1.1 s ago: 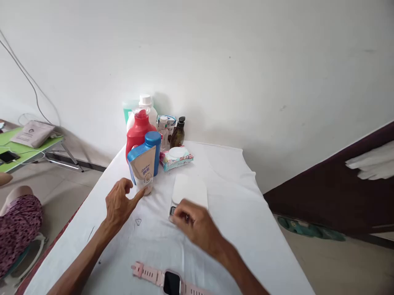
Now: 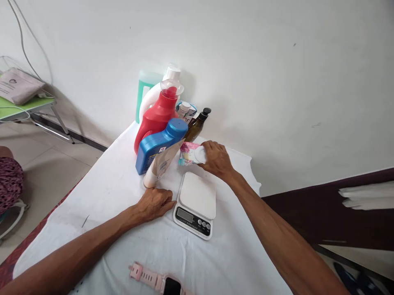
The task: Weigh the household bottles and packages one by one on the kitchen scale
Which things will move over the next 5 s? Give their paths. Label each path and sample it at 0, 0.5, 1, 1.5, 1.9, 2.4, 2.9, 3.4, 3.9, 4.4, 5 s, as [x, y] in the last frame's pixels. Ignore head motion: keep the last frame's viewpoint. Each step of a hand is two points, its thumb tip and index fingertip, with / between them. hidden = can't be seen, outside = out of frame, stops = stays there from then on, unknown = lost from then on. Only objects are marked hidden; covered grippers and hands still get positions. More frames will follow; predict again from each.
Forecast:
colorful wet wipes pack: [195, 154] [205, 189] [206, 190] [206, 190] [206, 190] [206, 187] [225, 175] [223, 145] [225, 144] [233, 153] [233, 153]
dark green pump bottle: [196, 127] [196, 127] [196, 127] [196, 127] [196, 127] [196, 127] [196, 127] [196, 127] [196, 127] [194, 129] [222, 148]
right hand: [198, 160]/[200, 149] [205, 197]/[211, 184] [253, 217]/[247, 215] [226, 236]/[222, 242] [222, 237]/[220, 243] [200, 200]/[219, 166] [218, 182]/[231, 171] [217, 151]/[227, 142] [214, 146]/[225, 136] [198, 116]/[201, 119] [237, 131]/[239, 134]

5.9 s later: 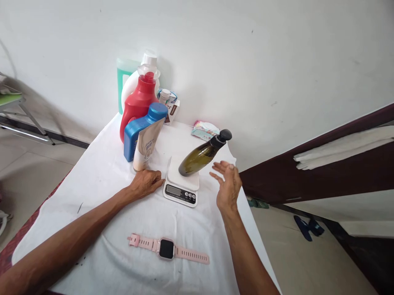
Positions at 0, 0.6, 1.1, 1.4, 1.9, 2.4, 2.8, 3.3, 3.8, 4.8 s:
dark green pump bottle: [201, 157] [201, 157] [201, 157] [201, 157] [201, 155] [207, 129] [194, 117] [195, 115] stops
right hand: [231, 165]/[220, 163] [220, 181]/[210, 185] [215, 181]/[209, 186] [216, 179]/[214, 179] [181, 163]/[199, 157] [190, 133]/[205, 132] [181, 123]/[195, 122] [182, 121]/[193, 121] unknown

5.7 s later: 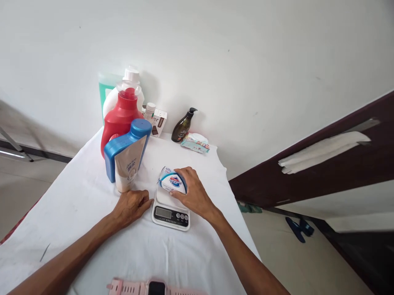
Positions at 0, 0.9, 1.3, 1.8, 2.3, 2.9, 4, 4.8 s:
white and blue soap box: [173, 181] [170, 189] [170, 189] [170, 189] [174, 188] [200, 133] stops
white Super Meal box: [158, 123] [158, 123] [158, 123] [158, 123] [158, 123] [158, 123] [162, 121] [190, 163]
right hand: [171, 190]/[171, 171] [196, 199]/[195, 198] [197, 200]/[195, 199] [179, 199]/[188, 183] [173, 195]/[175, 178] [196, 135]/[201, 130] [151, 123]/[162, 117] [196, 168]/[209, 156]

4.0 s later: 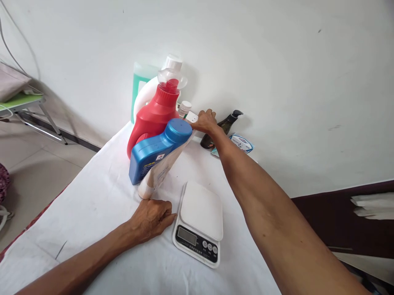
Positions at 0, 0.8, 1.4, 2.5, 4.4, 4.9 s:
white Super Meal box: [193, 122] [232, 183] [233, 211] [233, 211] hidden [267, 163]
right hand: [181, 123]/[194, 117] [247, 196]/[267, 181] [342, 256]/[289, 226] [262, 243]/[252, 229] unknown

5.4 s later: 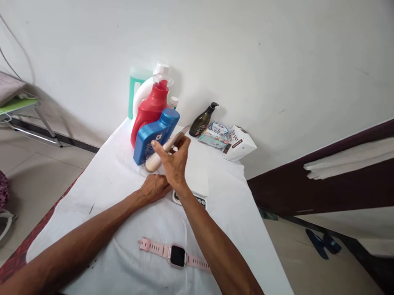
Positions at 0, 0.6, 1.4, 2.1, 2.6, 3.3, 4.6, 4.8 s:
beige squeeze tube: [165, 150] [217, 162] [216, 159] [216, 159] [209, 155] hidden [245, 135] [245, 135]
left hand: [171, 183]/[166, 187] [171, 182]/[164, 187] [172, 182]/[164, 187] [176, 180]/[166, 185] [219, 182]/[214, 161] unknown
right hand: [153, 139]/[173, 135] [207, 152]/[227, 148] [239, 189]/[227, 189] [236, 186]/[221, 189] [243, 186]/[225, 191] [231, 185]/[224, 192] [224, 186]/[219, 190] [224, 186]/[220, 190]

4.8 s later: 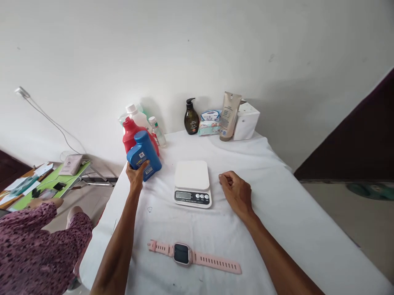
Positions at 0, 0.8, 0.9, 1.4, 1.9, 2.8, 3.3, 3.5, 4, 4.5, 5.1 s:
blue plastic bottle: [145, 157] [187, 150] [185, 149] [186, 148] [186, 148] [186, 148] [193, 137] [203, 123] [208, 119] stops
red detergent jug: [135, 136] [135, 136] [135, 136] [135, 136] [135, 136] [135, 136] [135, 136] [135, 136] [135, 136] [135, 136] [138, 149]
left hand: [148, 161]/[138, 159] [190, 158]/[179, 152] [191, 158]/[179, 152] [149, 159]/[161, 164] [156, 168]/[160, 174] [169, 167]/[159, 155] [190, 141]/[182, 137] [200, 126]/[191, 124] [207, 120]/[200, 121] [158, 138]/[141, 132] [134, 148]/[131, 160]

